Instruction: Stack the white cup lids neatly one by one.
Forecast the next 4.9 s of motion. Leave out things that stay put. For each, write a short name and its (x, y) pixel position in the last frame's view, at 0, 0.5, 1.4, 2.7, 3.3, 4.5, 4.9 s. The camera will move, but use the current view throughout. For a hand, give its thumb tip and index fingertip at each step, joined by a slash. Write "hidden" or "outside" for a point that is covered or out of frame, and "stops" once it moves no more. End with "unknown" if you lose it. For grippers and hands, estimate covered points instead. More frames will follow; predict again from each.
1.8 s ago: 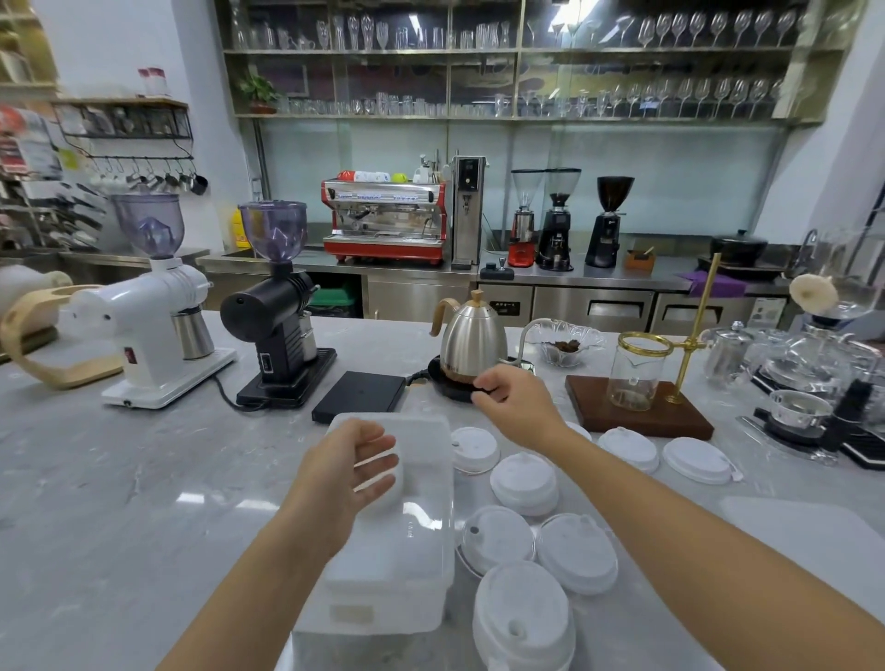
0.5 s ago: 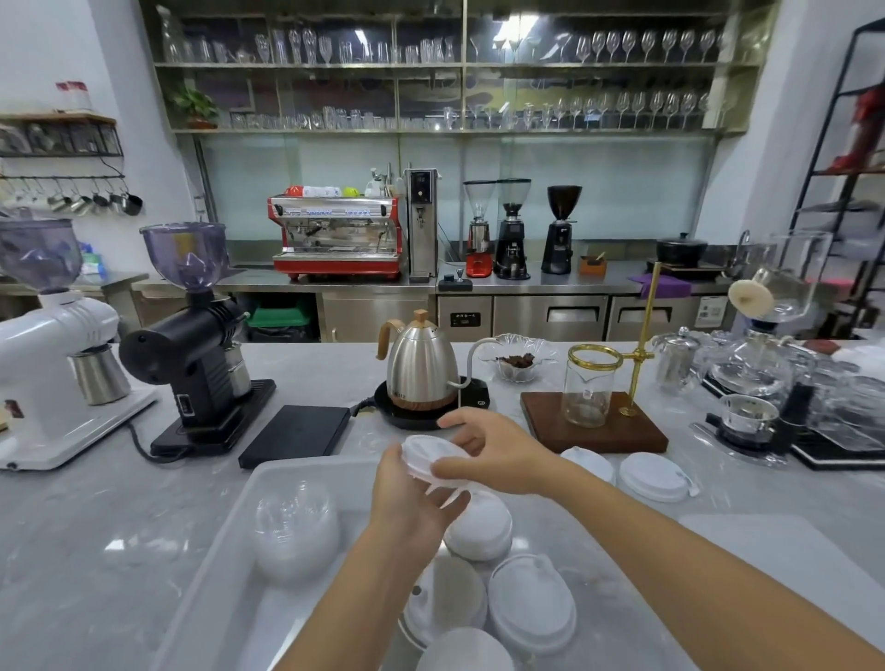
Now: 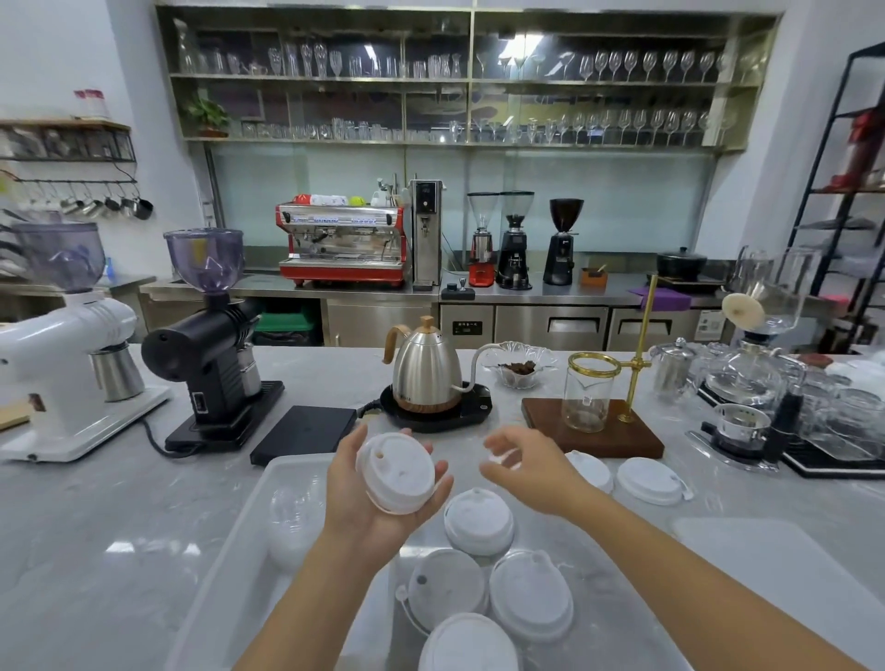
white cup lid: (478, 520) (468, 519) (410, 472) (409, 487) (412, 483) (408, 487) hidden
white cup lid: hidden hidden (507, 549) (507, 549) (507, 549) (464, 471) (416, 489)
left hand: (373, 425)/(423, 442) (379, 426)/(426, 450) (391, 429)/(438, 432) (398, 430)/(439, 448) (402, 435)/(435, 442) (407, 436)/(437, 444) (396, 432)/(442, 440)
right hand: (479, 463)/(483, 443) (446, 530)/(473, 485) (414, 504)/(406, 403) (418, 520)/(396, 428) (523, 572)/(519, 535) (462, 419)/(450, 429) (406, 415)/(398, 426)

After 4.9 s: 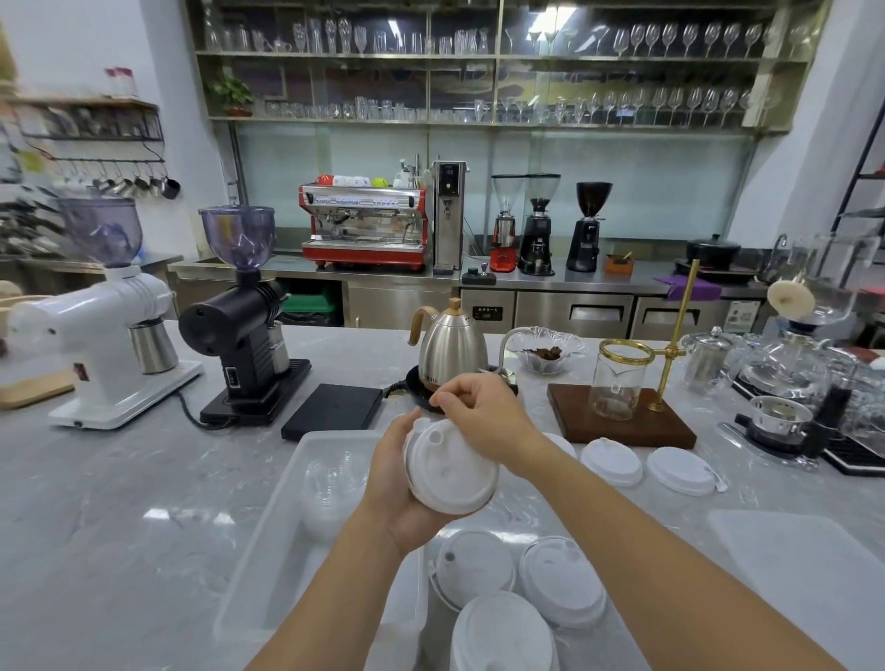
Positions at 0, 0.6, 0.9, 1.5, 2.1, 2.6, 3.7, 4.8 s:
white cup lid: (452, 468) (434, 470) (433, 462) (440, 458) (440, 457) (438, 463) hidden hidden
white cup lid: (474, 567) (474, 567) (474, 567) (474, 567) (483, 536) (478, 427) (450, 461) (453, 462)
left hand: (430, 411)/(475, 421) (432, 412)/(476, 425) (429, 413)/(467, 423) (427, 414)/(456, 423) (428, 413)/(455, 421) (428, 411)/(464, 419) stops
right hand: (439, 394)/(431, 406) (446, 390)/(438, 397) (436, 421)/(439, 400) (462, 565)/(467, 508) (475, 553)/(476, 490) (465, 441)/(478, 386) (484, 435)/(497, 403) (538, 583)/(580, 516)

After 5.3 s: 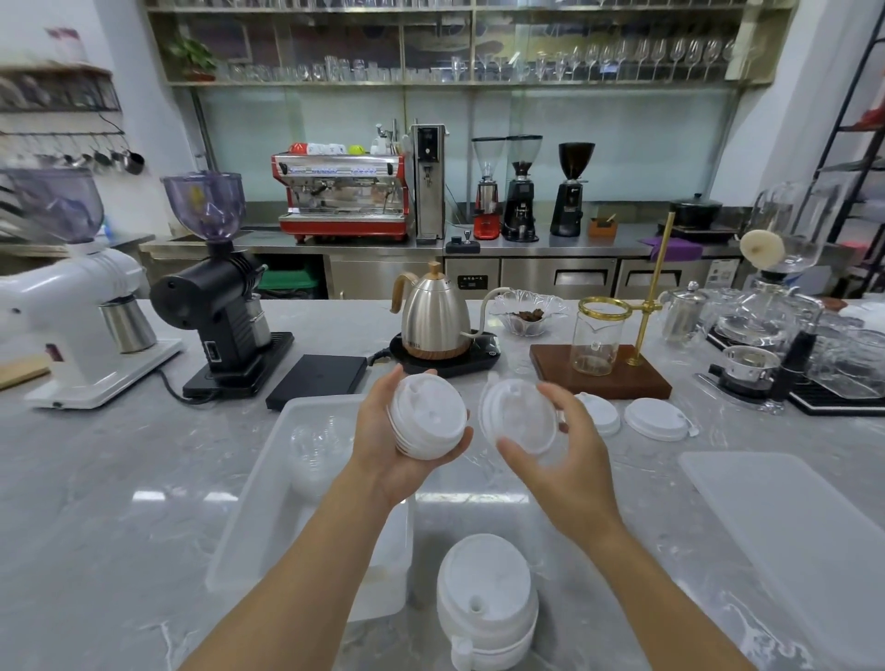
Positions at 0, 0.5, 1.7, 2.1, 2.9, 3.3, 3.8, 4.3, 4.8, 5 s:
white cup lid: (519, 416) (425, 410) (439, 417) (452, 409) (443, 408) (439, 409) hidden hidden hidden hidden
white cup lid: (530, 410) (530, 410) (530, 410) (530, 410) (518, 426) (510, 422) (464, 379) (433, 409) stops
left hand: (414, 369)/(446, 379) (390, 364)/(451, 380) (434, 383)/(461, 388) (440, 382)/(449, 385) (430, 378)/(446, 386) (430, 376)/(446, 385) (430, 372)/(457, 377) (405, 362)/(461, 382) stops
right hand: (493, 444)/(531, 386) (414, 435)/(440, 364) (427, 447)/(442, 369) (536, 420)/(540, 392) (505, 433)/(519, 423) (495, 434)/(512, 409) (437, 403)/(463, 356) (407, 436)/(428, 377) (416, 456)/(425, 364) (414, 458)/(420, 373)

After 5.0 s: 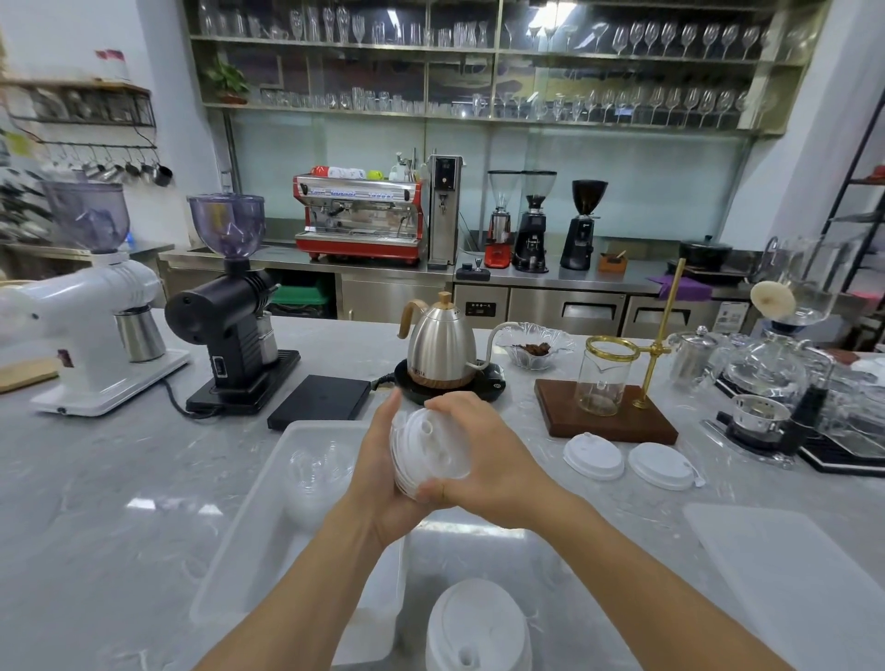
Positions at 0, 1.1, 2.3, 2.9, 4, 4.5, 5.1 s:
white cup lid: (431, 450) (435, 448) (495, 422) (500, 438) hidden hidden hidden
white cup lid: (595, 457) (595, 457) (590, 458) (587, 474) (509, 451) stops
left hand: (404, 392)/(460, 415) (417, 392)/(465, 418) (509, 404)/(503, 400) (515, 414)/(504, 418) (492, 402)/(522, 442) (529, 456)/(521, 446) (517, 458)/(509, 434)
right hand: (412, 493)/(424, 406) (404, 486)/(431, 404) (569, 479)/(585, 458) (562, 484)/(588, 459) (488, 466)/(529, 411) (482, 470)/(528, 415) (546, 436)/(559, 405)

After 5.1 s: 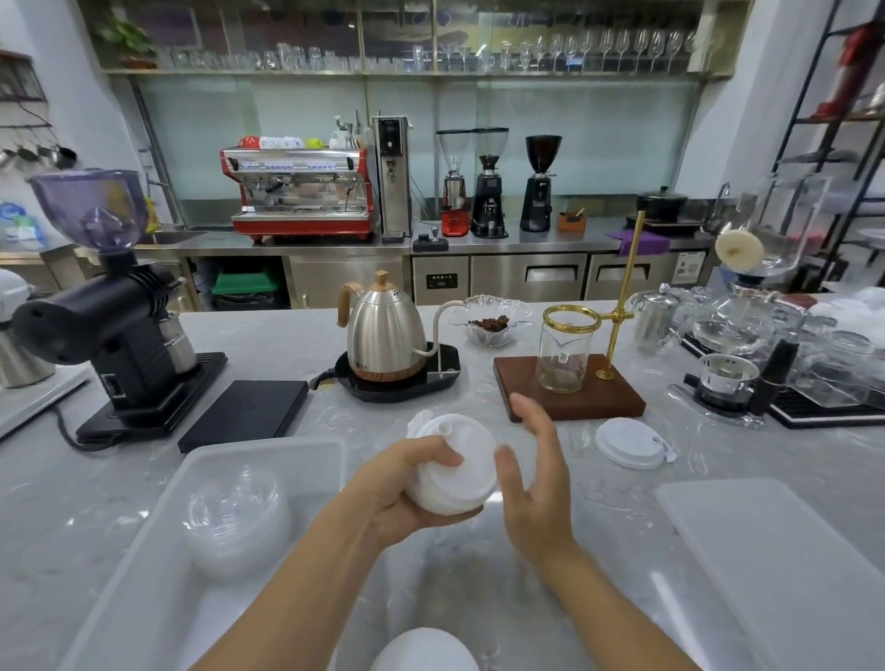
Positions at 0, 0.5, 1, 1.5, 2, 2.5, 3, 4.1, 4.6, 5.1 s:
white cup lid: (631, 443) (627, 441) (563, 455) (536, 459) (519, 458) (517, 459) (521, 459) (490, 425) (453, 458) (453, 463)
left hand: (462, 473)/(458, 437) (454, 447)/(445, 426) (466, 448)/(452, 430) (464, 446)/(447, 430) (460, 441)/(443, 430) (459, 440)/(443, 432) (460, 440)/(444, 433) (426, 413)/(432, 439) (437, 411)/(464, 441) (440, 419)/(456, 444)
right hand: (498, 439)/(513, 398) (558, 451)/(591, 425) (523, 468)/(504, 459) (513, 458)/(566, 430) (508, 472)/(543, 427) (496, 472)/(542, 426) (495, 469)/(546, 424) (482, 442)/(506, 402) (435, 485)/(469, 422) (445, 485)/(467, 422)

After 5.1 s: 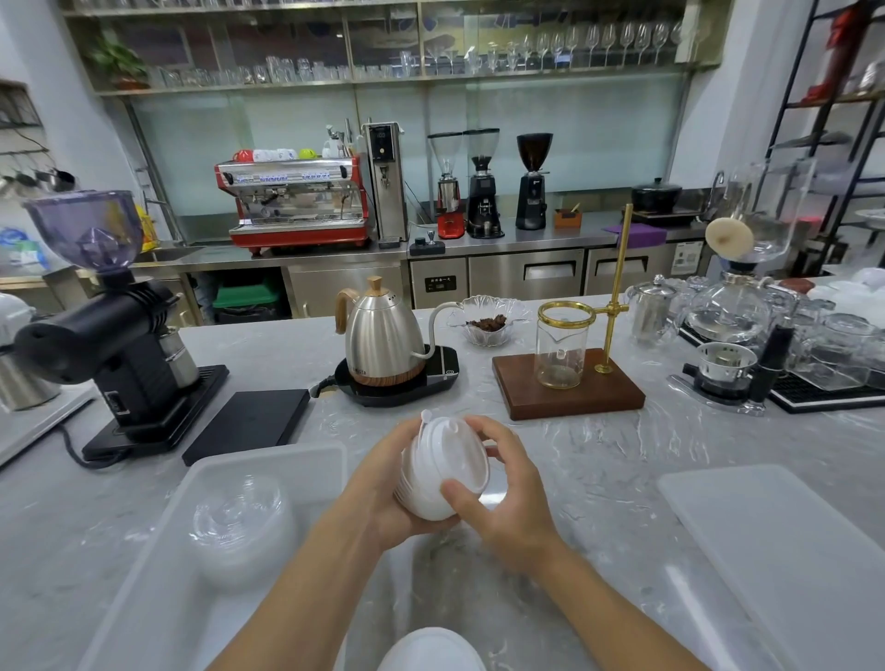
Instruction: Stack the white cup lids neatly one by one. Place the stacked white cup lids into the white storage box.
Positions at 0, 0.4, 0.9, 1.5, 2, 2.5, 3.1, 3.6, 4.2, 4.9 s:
white cup lid: (451, 462) (448, 465) (448, 466) (447, 469) (451, 458) (447, 452) (463, 442) (422, 422) (263, 482) (277, 608)
left hand: (438, 420)/(455, 443) (430, 420)/(449, 445) (439, 420)/(454, 447) (434, 428)/(453, 447) (467, 434)/(457, 437) (451, 471)/(449, 439) (468, 456)/(455, 415) (416, 416)/(411, 407) (242, 468)/(240, 485) (287, 561)/(283, 546)
right hand: (444, 484)/(464, 422) (440, 483)/(454, 426) (439, 483)/(460, 422) (435, 487)/(446, 426) (431, 483)/(465, 417) (435, 484)/(457, 413) (478, 435)/(476, 416) (447, 410)/(436, 411) (290, 436)/(297, 435) (284, 540)/(278, 533)

